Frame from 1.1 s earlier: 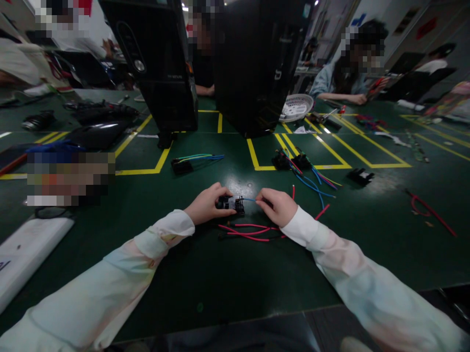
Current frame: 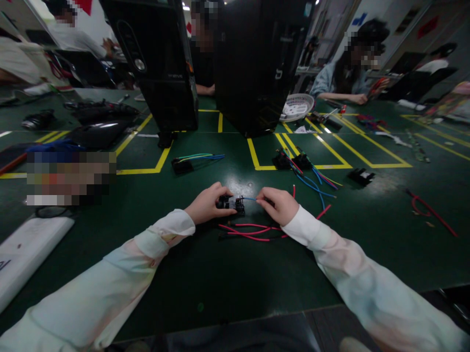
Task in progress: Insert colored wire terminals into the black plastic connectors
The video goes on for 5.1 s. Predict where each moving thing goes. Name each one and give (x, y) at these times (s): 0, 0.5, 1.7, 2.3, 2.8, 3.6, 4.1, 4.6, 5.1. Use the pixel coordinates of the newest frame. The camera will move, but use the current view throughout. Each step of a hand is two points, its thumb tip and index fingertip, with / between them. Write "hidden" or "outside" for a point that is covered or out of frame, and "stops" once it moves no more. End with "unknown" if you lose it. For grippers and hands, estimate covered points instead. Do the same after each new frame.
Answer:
black plastic connector: (231, 204) (231, 204) (231, 204) (216, 178) (226, 194) (226, 199) (231, 202) (245, 172) (250, 168)
blue wire with terminal: (260, 200) (260, 200) (253, 225) (255, 207) hidden hidden hidden hidden hidden
bunch of red wires: (248, 234) (248, 234) (246, 230) (256, 208) (261, 167) (286, 179) stops
left hand: (235, 212)/(233, 199) (235, 212)/(233, 199) (234, 212)/(232, 200) (219, 181)/(212, 177) (231, 199)/(226, 190) (232, 208)/(229, 194) (232, 211)/(232, 191) (224, 196)/(225, 188) (225, 200)/(226, 194)
right hand: (259, 201)/(260, 205) (259, 201)/(260, 205) (246, 237)/(245, 224) (259, 212)/(262, 211) (263, 171)/(266, 169) (238, 178)/(236, 173) (232, 213)/(228, 184) (244, 179)/(251, 161) (254, 157)/(262, 145)

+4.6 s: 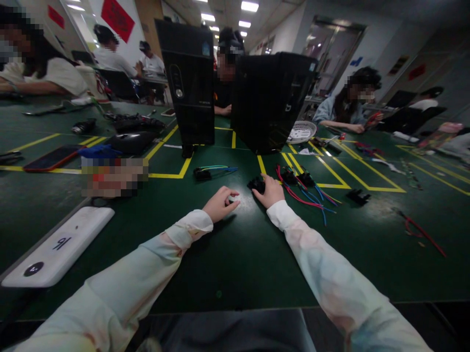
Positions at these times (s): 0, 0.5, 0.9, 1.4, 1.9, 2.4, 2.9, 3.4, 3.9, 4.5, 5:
black plastic connector: (256, 184) (261, 181) (266, 178) (271, 174) stops
black connector with yellow, green and blue wires: (203, 174) (203, 174) (203, 174) (203, 174) (202, 173) (229, 201) (238, 211) stops
left hand: (239, 203)/(239, 196) (239, 206)/(240, 201) (238, 206)/(240, 202) (207, 176)/(197, 163) (207, 175)/(200, 168) (235, 204)/(230, 191) (243, 219)/(240, 203) (242, 219)/(239, 206) (242, 219)/(239, 207) stops
right hand: (255, 189)/(261, 175) (264, 172)/(272, 163) (244, 187)/(248, 176) (253, 200)/(253, 191) (257, 214)/(254, 206) (263, 209)/(258, 205) (261, 212)/(259, 209) (263, 210)/(260, 210) (260, 214)/(257, 216) (257, 212)/(255, 216) (256, 211)/(257, 214)

